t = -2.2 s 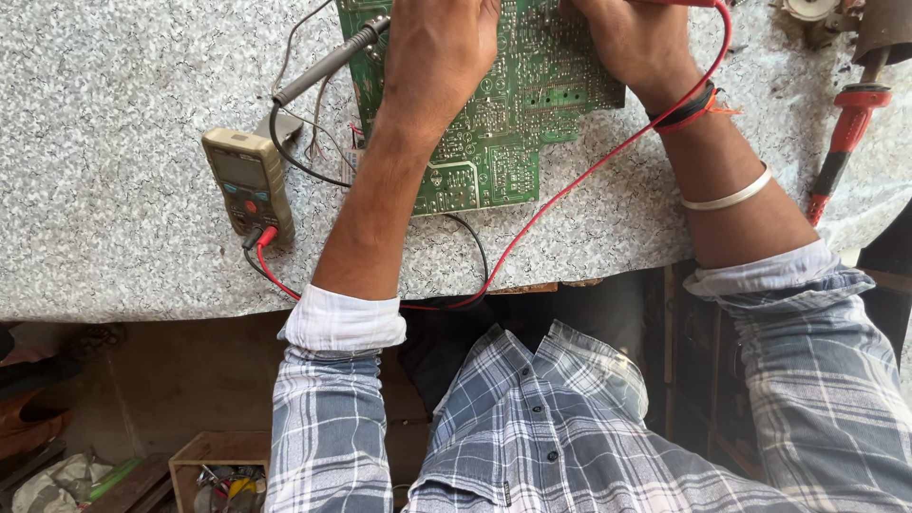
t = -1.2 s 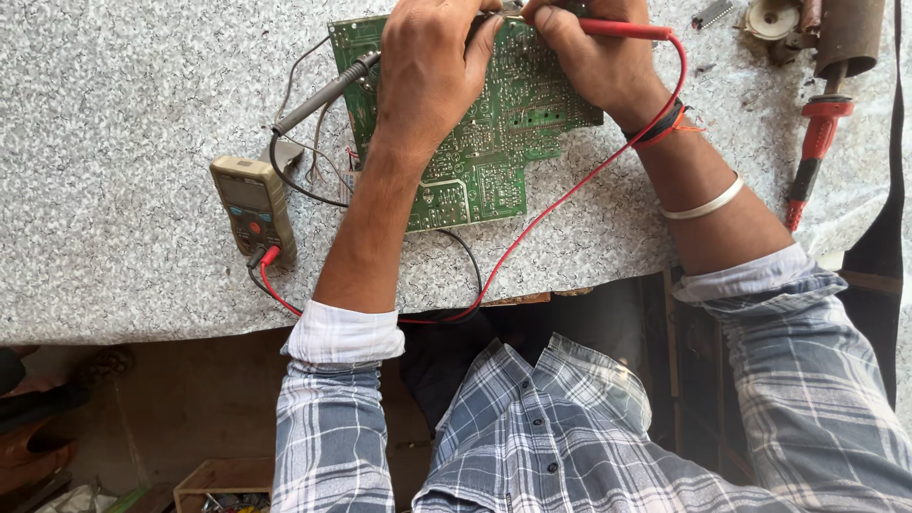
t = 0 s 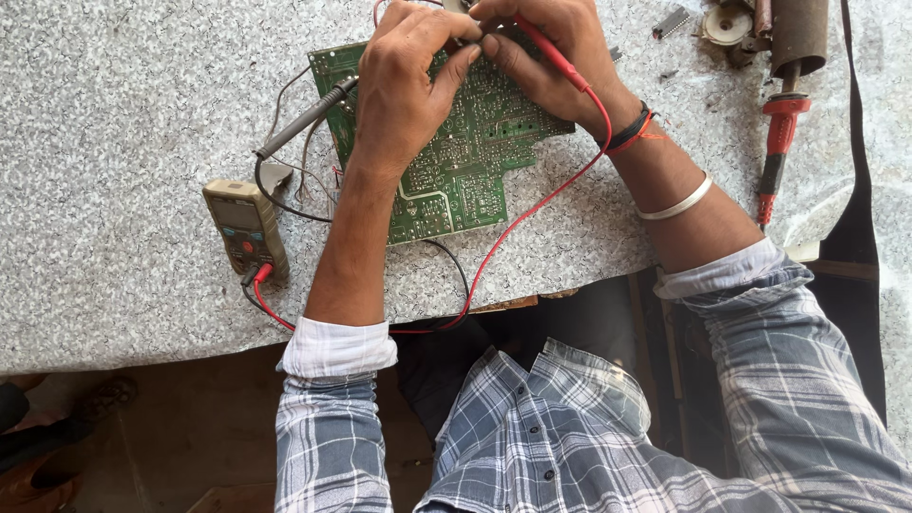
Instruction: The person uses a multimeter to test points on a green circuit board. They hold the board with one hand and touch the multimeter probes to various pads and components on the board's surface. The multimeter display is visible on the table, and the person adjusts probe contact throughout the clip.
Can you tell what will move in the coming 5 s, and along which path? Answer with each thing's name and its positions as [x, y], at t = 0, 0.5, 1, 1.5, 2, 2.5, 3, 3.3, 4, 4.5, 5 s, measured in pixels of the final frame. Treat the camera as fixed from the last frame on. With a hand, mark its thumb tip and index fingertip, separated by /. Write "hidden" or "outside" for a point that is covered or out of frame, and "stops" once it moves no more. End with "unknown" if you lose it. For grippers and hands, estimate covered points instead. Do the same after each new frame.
red multimeter probe: [547, 50] [547, 54] [544, 58] [541, 62] [545, 64] [548, 62] [549, 64] [548, 65] [546, 64] [552, 69] [550, 75]
right hand: [489, 42]/[484, 21] [486, 46]/[482, 17] [482, 53]/[481, 27] [486, 65]/[481, 27] [477, 55]/[490, 40] [489, 54]/[497, 39] [490, 51]/[494, 40] [487, 54]/[496, 40] [480, 55]/[495, 37] [493, 58]/[496, 37] [496, 61]/[502, 42]

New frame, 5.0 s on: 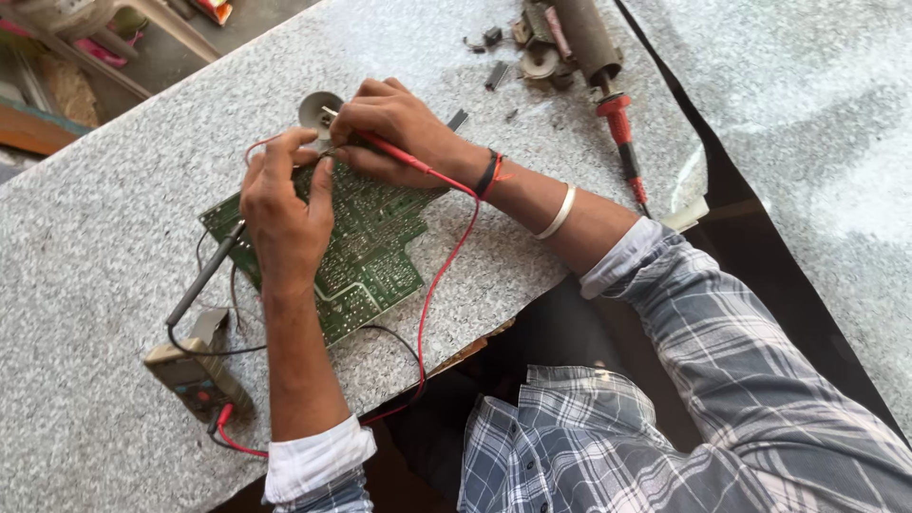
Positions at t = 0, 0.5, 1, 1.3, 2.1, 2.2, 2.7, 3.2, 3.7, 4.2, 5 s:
left hand: [330, 160]/[310, 134] [345, 168]/[326, 147] [350, 168]/[327, 142] [344, 165]/[325, 139] [343, 161]/[334, 152] [341, 165]/[335, 149] [341, 163]/[327, 148] [342, 164]/[327, 148] [336, 159]/[323, 143] [336, 160]/[323, 142] [318, 155]/[301, 132]
right hand: [343, 158]/[342, 142] [348, 155]/[348, 144] [344, 159]/[348, 147] [347, 159]/[352, 146] [342, 159]/[342, 148] [346, 156]/[340, 144] [340, 155]/[334, 145] [342, 151]/[333, 145] [338, 147]/[331, 138] [336, 146]/[335, 138] [330, 173]/[325, 135]

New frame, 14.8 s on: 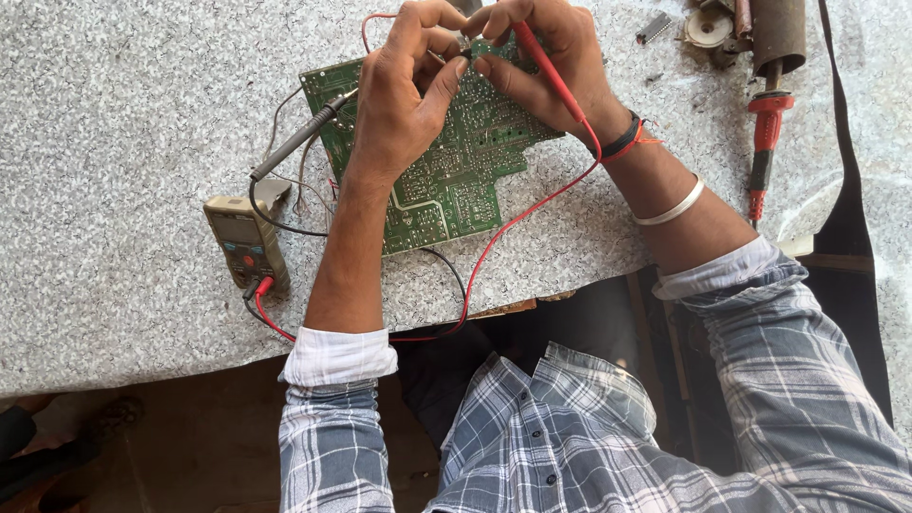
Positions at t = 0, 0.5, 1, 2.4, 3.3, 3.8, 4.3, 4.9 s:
red multimeter probe: [549, 70] [550, 75] [546, 68] [528, 85] [537, 78] [531, 82] [535, 82] [548, 71]
left hand: [466, 59]/[455, 23] [465, 54]/[453, 22] [474, 76]/[467, 29] [463, 70]/[463, 27] [462, 65]/[462, 31] [462, 53]/[461, 24] stops
right hand: [477, 64]/[498, 42] [479, 57]/[500, 42] [478, 59]/[495, 41] [473, 70]/[480, 49] [475, 62]/[487, 43] [470, 69]/[485, 45] [469, 64]/[488, 47] [485, 50]/[493, 49]

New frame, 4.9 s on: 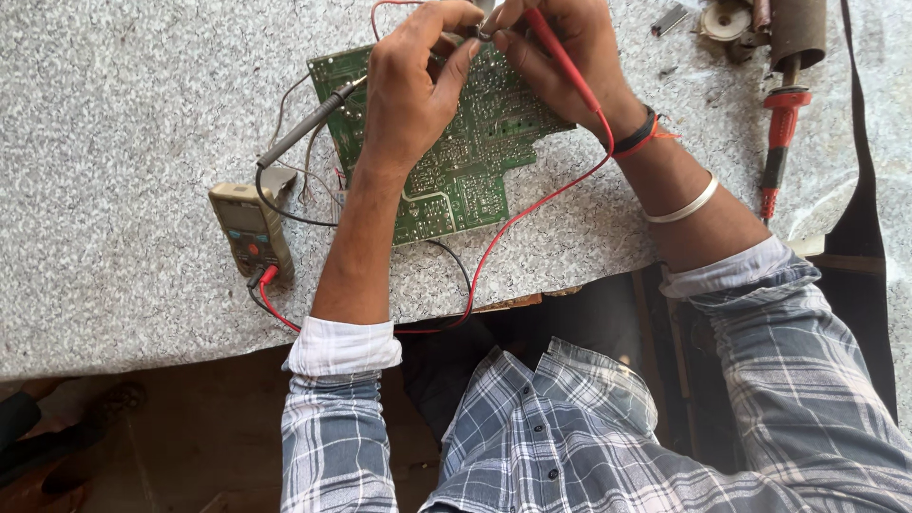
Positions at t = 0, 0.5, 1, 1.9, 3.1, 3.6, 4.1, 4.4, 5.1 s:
small black electronic component: [480, 34] [480, 38] [482, 40] [480, 42] [488, 47] [487, 51] [487, 54] [486, 57] [483, 49]
left hand: [480, 38]/[480, 14] [481, 42]/[482, 18] [487, 46]/outside [488, 50]/outside [484, 49]/[481, 40] [489, 58]/[484, 47] [493, 60]/[483, 52] [490, 61]/[482, 50] [479, 50]/[476, 40]
right hand: [499, 39]/[508, 38] [492, 44]/[505, 36] [492, 39]/[507, 20] [492, 48]/[506, 25] [488, 62]/[510, 40] [485, 50]/[510, 32] [490, 54]/[508, 32] [489, 71]/[506, 42] [493, 68]/[501, 33]

